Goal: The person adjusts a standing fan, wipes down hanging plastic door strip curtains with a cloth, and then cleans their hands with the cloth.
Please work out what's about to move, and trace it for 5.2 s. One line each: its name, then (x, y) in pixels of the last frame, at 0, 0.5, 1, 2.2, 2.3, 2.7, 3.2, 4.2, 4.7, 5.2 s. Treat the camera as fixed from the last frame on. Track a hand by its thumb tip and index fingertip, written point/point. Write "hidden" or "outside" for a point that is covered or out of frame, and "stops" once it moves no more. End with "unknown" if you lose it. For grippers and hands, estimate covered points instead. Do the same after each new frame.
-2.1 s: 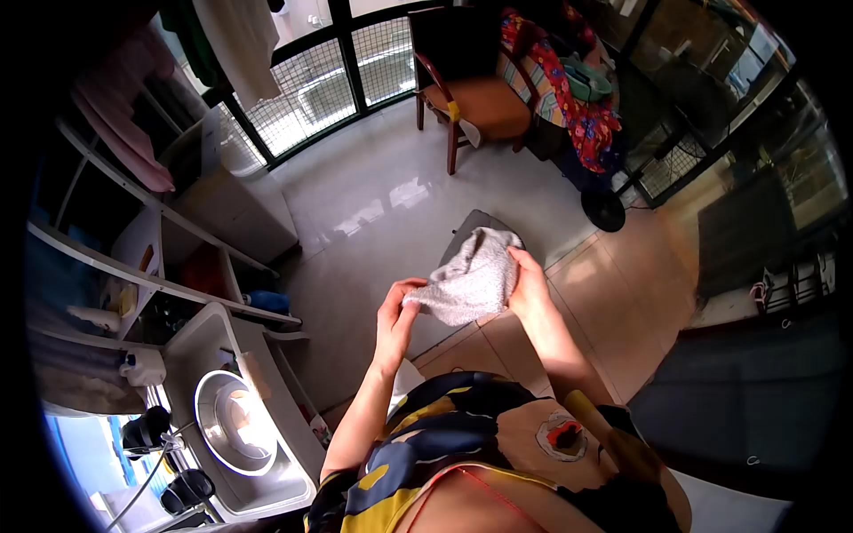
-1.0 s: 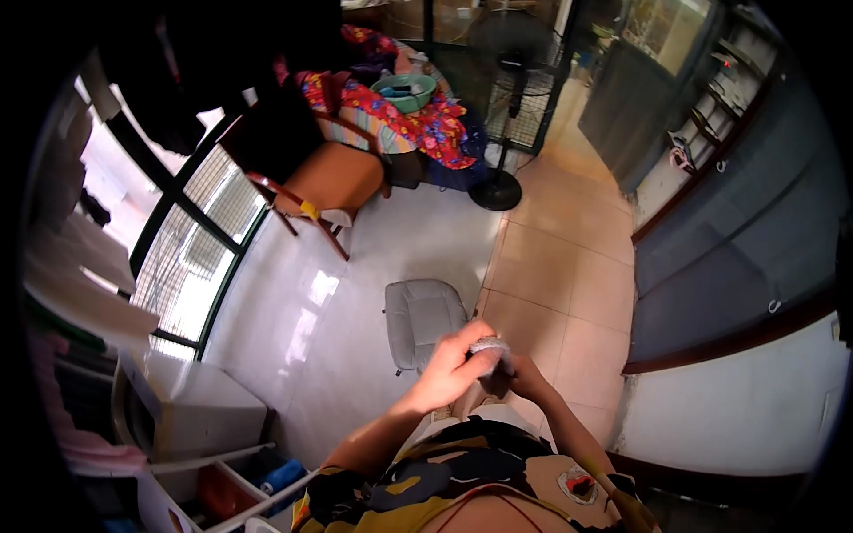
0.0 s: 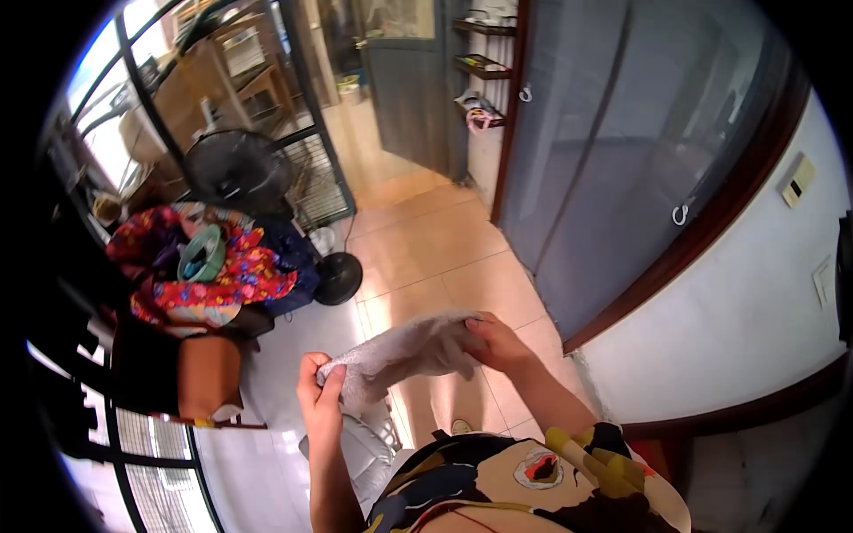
light grey cloth: (404, 353) (446, 278) (327, 236) (323, 208) (318, 206) (266, 224) (257, 229) (302, 222) (326, 200) (357, 200)
black standing fan: (241, 173) (241, 173) (241, 173) (241, 173) (241, 173) (241, 173) (241, 173) (242, 199) (241, 198) (269, 207)
left hand: (342, 369)/(335, 365) (398, 276)/(395, 272) (315, 244)/(314, 238) (328, 215)/(321, 206) (318, 211)/(313, 203) (264, 227)/(261, 225) (250, 231)/(247, 231) (298, 223)/(293, 233) (321, 202)/(317, 212) (363, 195)/(361, 203)
right hand: (467, 324)/(445, 321) (492, 267)/(484, 265) (338, 245)/(341, 248) (327, 201)/(319, 205) (324, 202)/(316, 206) (306, 180)/(304, 182) (288, 189)/(288, 184) (265, 192)/(260, 188) (268, 187)/(260, 184) (278, 193)/(267, 194)

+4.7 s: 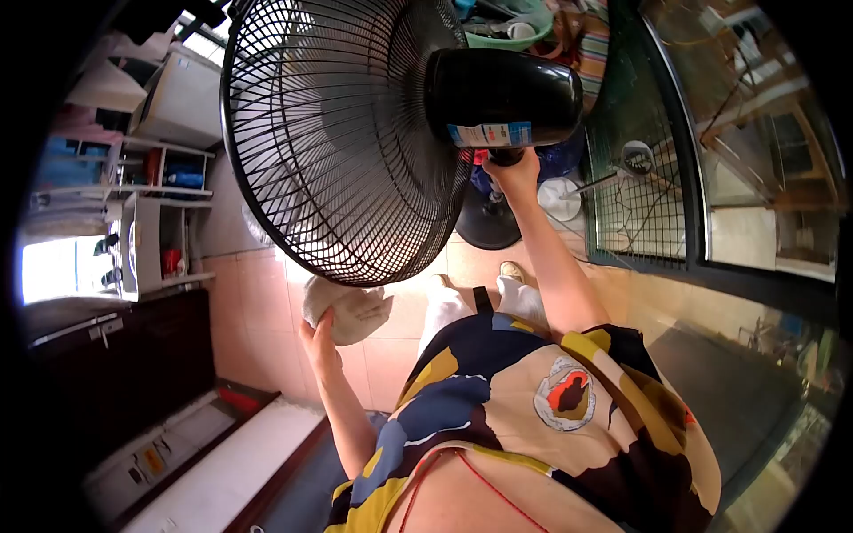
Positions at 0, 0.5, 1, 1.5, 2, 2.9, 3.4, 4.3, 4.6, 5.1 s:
light grey cloth: (349, 310) (363, 350) (386, 379) hidden hidden hidden (370, 368) (366, 349) (382, 353) (407, 351)
black standing fan: (386, 120) (319, 209) (308, 272) (336, 302) (390, 328) (419, 271) (478, 173) stops
left hand: (328, 308)/(321, 296) (352, 365)/(344, 355) (373, 389)/(364, 380) (403, 400)/(392, 392) (415, 418)/(402, 412) (369, 364)/(356, 352) (371, 371)/(366, 355) (364, 353)/(360, 335) (372, 353)/(369, 335) (401, 362)/(402, 332)
right hand: (486, 161)/(508, 137) (444, 193)/(453, 164) (427, 207)/(419, 171) (441, 222)/(424, 186) (450, 222)/(423, 200) (486, 197)/(468, 159) (494, 322)/(489, 310) (496, 326)/(493, 315) (489, 331)/(486, 320) (471, 340)/(468, 323)

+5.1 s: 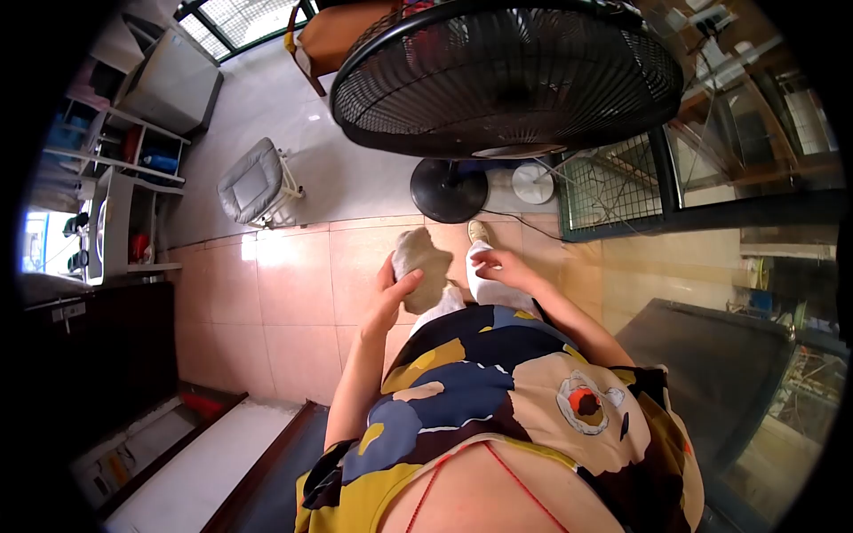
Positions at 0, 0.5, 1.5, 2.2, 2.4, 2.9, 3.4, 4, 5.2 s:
light grey cloth: (422, 265) (496, 269) (753, 331) hidden hidden hidden hidden hidden hidden
left hand: (419, 273)/(415, 249) (490, 256)/(482, 239) (770, 322)/(771, 303) (816, 246)/(823, 239) (806, 224)/(816, 201) (816, 226)/(817, 216) (814, 221)/(810, 228) (815, 212)/(811, 223) (821, 216)/(814, 225)
right hand: (479, 271)/(473, 257) (509, 279)/(507, 279) (723, 368)/(730, 353) unknown

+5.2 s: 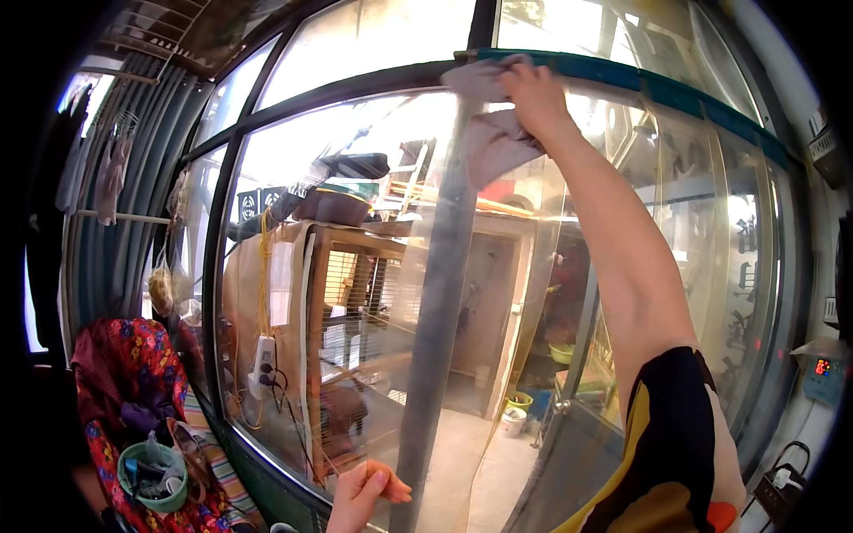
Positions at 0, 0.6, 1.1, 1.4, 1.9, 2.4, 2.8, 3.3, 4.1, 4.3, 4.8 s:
light grey cloth: (493, 120) (602, 95) (496, 74) (604, 110) (472, 151) (475, 119) (443, 348) (458, 123) (515, 182) (546, 158) (460, 336)
clear plastic curtain strip: (453, 293) (458, 278) (467, 272) (464, 280) (443, 284) (448, 289) (460, 290) (441, 307) (431, 317) (419, 316) (406, 299)
left hand: (386, 470)/(395, 482) (382, 470)/(392, 483) (389, 464)/(398, 477) (390, 460)/(397, 474) (387, 467)/(394, 479) (384, 474)/(393, 485) (416, 463)/(429, 439) (421, 455)/(432, 440) (357, 462)/(371, 453) (305, 462)/(324, 455) (310, 469)/(325, 463)
right hand: (514, 93)/(507, 82) (622, 88)/(631, 79) (512, 83)/(507, 77) (610, 90)/(611, 88) (443, 181)/(423, 171) (471, 134)/(478, 114) (464, 357)/(441, 348) (464, 124)/(461, 109) (520, 133)/(503, 122) (540, 118)/(528, 101) (484, 293)/(462, 273)

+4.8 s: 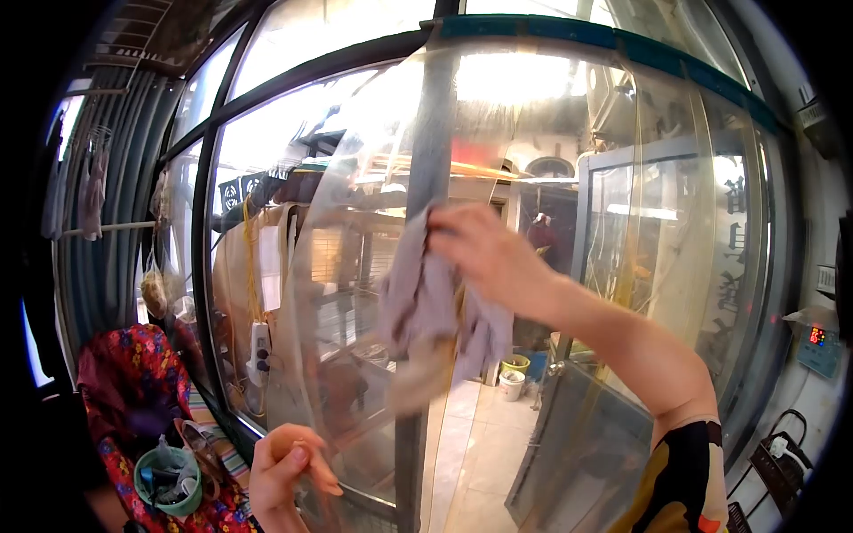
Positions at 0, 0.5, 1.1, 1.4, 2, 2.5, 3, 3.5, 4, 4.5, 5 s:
light grey cloth: (436, 306) (540, 113) (512, 147) (525, 221) (516, 119) (505, 280) (522, 213) (521, 357) (537, 346) (514, 395) (524, 381)
clear plastic curtain strip: (380, 273) (387, 281) (402, 284) (425, 282) (419, 277) (427, 285) (434, 299) (443, 328) (463, 384) (435, 405) (431, 416)
left hand: (303, 449)/(318, 442) (288, 461)/(304, 454) (342, 444)/(354, 439) (371, 434)/(383, 435) (358, 448)/(371, 446) (376, 429)/(386, 427) (392, 434)/(403, 433) (401, 427)/(412, 427) (419, 450)/(429, 446) (401, 441)/(413, 438) (401, 444)/(413, 441)
right hand: (458, 262)/(433, 243) (544, 90)/(533, 94) (522, 91)/(511, 85) (520, 167)/(517, 155) (528, 55)/(523, 53) (512, 213)/(513, 201) (530, 128)/(527, 122) (512, 338)/(514, 329) (541, 290)/(537, 276) (519, 367)/(513, 342) (538, 323)/(521, 319)

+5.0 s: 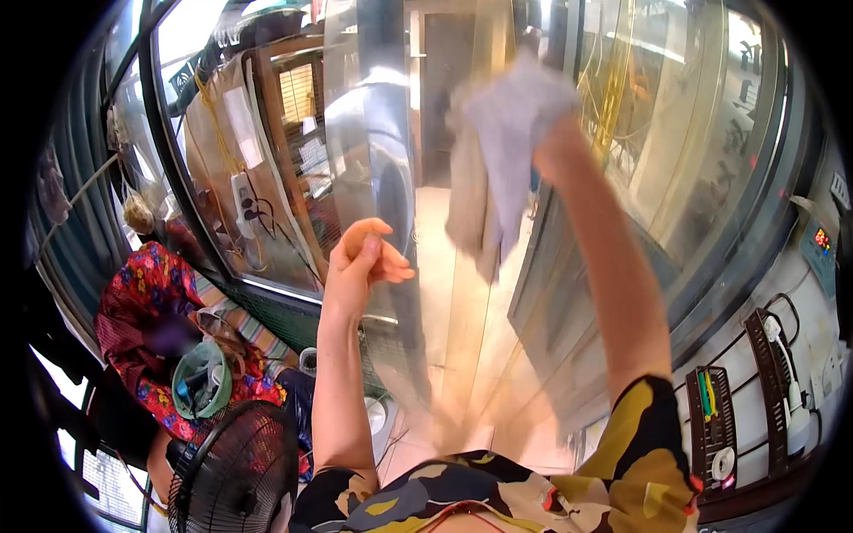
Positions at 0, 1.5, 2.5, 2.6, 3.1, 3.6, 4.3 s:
light grey cloth: (501, 147) (488, 232) (488, 103) (488, 90) (490, 229) (482, 199) (251, 151)
clear plastic curtain strip: (400, 193) (405, 211) (421, 192) (423, 190) (399, 184) (423, 134) (396, 116)
right hand: (510, 81)/(491, 80) (490, 209)/(487, 197) unknown

